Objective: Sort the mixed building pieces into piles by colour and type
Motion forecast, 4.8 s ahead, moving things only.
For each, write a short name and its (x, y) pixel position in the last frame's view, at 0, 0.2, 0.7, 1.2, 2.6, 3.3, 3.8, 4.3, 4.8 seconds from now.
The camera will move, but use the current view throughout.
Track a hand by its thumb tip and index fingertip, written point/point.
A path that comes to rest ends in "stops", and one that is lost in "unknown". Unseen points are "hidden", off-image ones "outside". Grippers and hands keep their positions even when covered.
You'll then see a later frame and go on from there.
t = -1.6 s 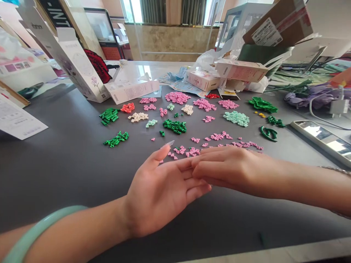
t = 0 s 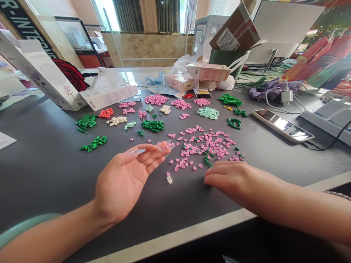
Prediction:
left hand: (140, 150)/(155, 150) (141, 151)/(156, 151) (140, 151)/(156, 147) (142, 166)/(158, 157) (144, 162)/(158, 166) stops
right hand: (219, 186)/(209, 196) (218, 186)/(211, 194) (211, 179)/(212, 192) (172, 117)/(170, 120) (174, 118)/(169, 119) (176, 115)/(171, 117) stops

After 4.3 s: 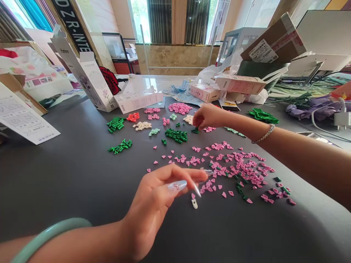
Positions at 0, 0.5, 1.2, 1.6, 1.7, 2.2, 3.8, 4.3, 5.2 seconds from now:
handful of dark green leaf pieces: hidden hidden hidden hidden hidden hidden hidden (271, 150) (285, 158)
left hand: (183, 184)/(198, 194) (185, 185)/(198, 195) (183, 187)/(194, 194) (193, 212)/(187, 230) (195, 212)/(171, 240) (195, 211)/(170, 241) (190, 211)/(174, 244) (191, 208)/(172, 240) (193, 208)/(172, 238)
right hand: (200, 129)/(194, 128) (202, 128)/(196, 127) (200, 125)/(196, 126) (224, 131)/(220, 134) (228, 145)/(224, 149) (228, 160)/(226, 165) unknown

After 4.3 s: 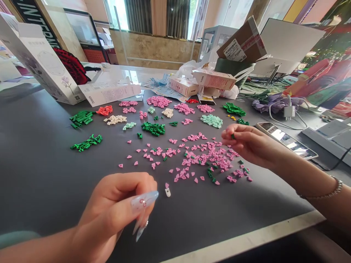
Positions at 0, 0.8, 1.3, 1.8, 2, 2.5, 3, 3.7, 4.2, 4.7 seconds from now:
handful of dark green leaf pieces: (233, 137) (243, 143) (249, 147) hidden hidden hidden hidden hidden (222, 154) (224, 156)
left hand: (152, 196)/(130, 231) (152, 196)/(133, 229) (144, 198)/(133, 230) (151, 194)/(134, 229) (151, 194)/(134, 228) (151, 196)/(135, 228) (155, 194)/(138, 229) (151, 195)/(134, 229) (151, 195)/(133, 230) (154, 192)/(136, 227)
right hand: (228, 138)/(229, 137) (235, 161)/(246, 163) (236, 143)/(247, 148) (218, 167)/(221, 168) (216, 168)/(215, 170) (216, 166)/(222, 169) (219, 150)/(232, 154) (205, 164)/(212, 168) (214, 155)/(221, 156) (211, 165)/(220, 170)

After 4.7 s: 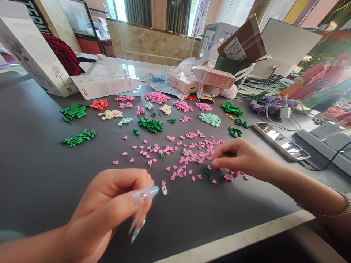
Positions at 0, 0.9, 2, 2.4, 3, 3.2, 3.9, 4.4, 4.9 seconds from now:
handful of dark green leaf pieces: (223, 155) (229, 159) (222, 160) hidden hidden hidden (198, 132) hidden hidden
right hand: (209, 164)/(218, 168) (227, 160)/(230, 158) (210, 159)/(218, 159) (195, 147)/(210, 155) (186, 150)/(186, 151) (184, 154)/(184, 155) (197, 136)/(204, 135) (185, 150)/(194, 153) (186, 158)/(189, 159)

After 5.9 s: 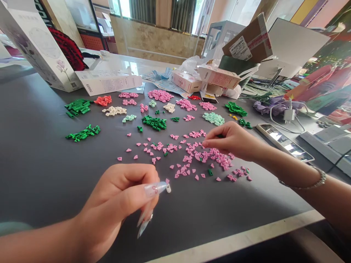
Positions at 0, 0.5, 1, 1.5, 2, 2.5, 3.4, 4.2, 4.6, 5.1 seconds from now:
left hand: (156, 187)/(139, 220) (158, 190)/(139, 222) (159, 197)/(139, 228) (162, 196)/(141, 224) (161, 200)/(139, 230) (161, 198)/(139, 229) (164, 201)/(141, 230) stops
right hand: (201, 147)/(208, 150) (203, 161)/(201, 162) (204, 158)/(200, 163) (202, 158)/(198, 164) (193, 154)/(191, 157) (191, 130)/(200, 131) (178, 141)/(181, 143) (165, 155)/(167, 159) (165, 154)/(168, 157) (162, 155)/(164, 155)

